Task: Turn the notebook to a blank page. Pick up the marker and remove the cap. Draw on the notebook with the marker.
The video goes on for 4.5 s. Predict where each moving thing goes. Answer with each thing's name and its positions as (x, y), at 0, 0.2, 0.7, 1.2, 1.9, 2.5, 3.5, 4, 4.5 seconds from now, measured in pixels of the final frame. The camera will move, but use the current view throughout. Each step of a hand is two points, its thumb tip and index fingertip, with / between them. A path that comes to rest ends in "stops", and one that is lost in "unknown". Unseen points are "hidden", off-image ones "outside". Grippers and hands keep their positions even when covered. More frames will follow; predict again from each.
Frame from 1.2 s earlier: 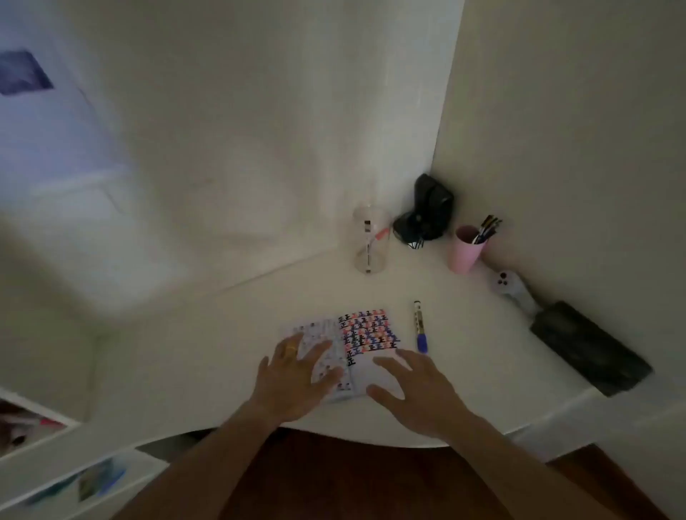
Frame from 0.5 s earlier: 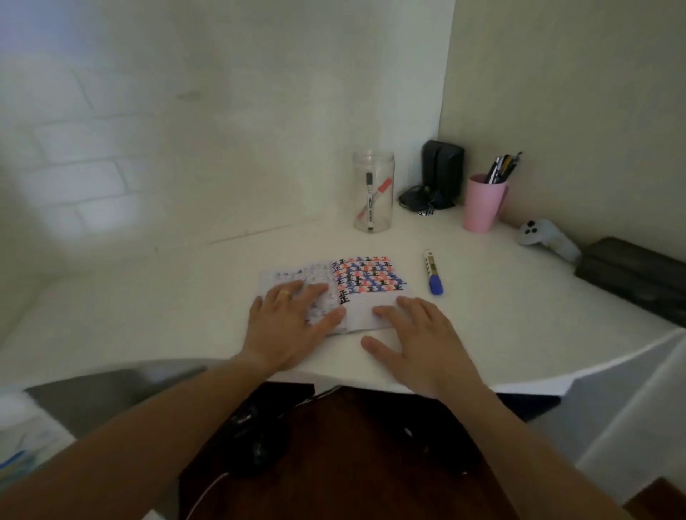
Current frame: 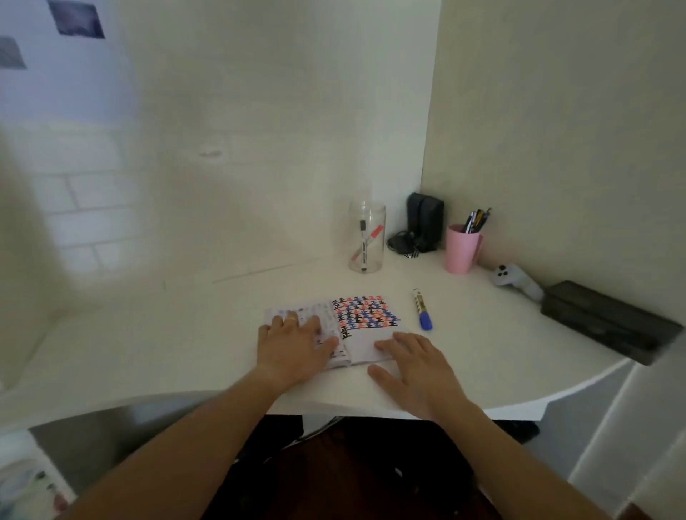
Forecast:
white marker with blue end: (421, 307) (421, 307) (407, 296) (391, 284) (387, 283) (390, 289) (386, 313) stops
blue marker cap: (426, 322) (426, 322) (411, 314) (394, 306) (356, 293) (336, 295) (341, 315) stops
left hand: (334, 340)/(315, 336) (346, 310)/(336, 308) (351, 306)/(352, 303) (342, 289)/(350, 295) (360, 292)/(357, 301) (342, 295)/(338, 299) (346, 316)/(346, 311) stops
right hand: (373, 366)/(378, 344) (373, 352)/(375, 342) (398, 298)/(406, 288) (387, 275)/(375, 287) (374, 284)/(367, 288) (375, 293)/(370, 291) (363, 319)/(364, 320) stops

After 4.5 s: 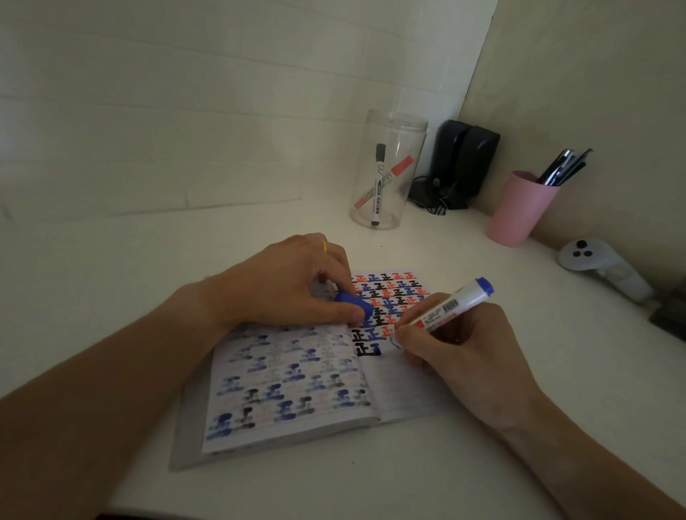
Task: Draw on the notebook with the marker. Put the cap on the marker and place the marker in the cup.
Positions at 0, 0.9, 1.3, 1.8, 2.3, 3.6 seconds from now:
white marker with blue end: (438, 315) (442, 247) (429, 248) (409, 259) (404, 267) (433, 66)
blue marker cap: (355, 307) (352, 270) (346, 246) (352, 251) (346, 249) (468, 37)
left hand: (366, 312)/(360, 298) (363, 270)/(359, 267) (345, 250)/(355, 239) (348, 257)/(360, 239) (346, 245)/(352, 249) (320, 222)/(324, 213)
right hand: (395, 329)/(397, 330) (420, 239)/(427, 226) (417, 245)/(420, 235) (401, 260)/(399, 249) (403, 265)/(391, 258) (451, 61)/(487, 24)

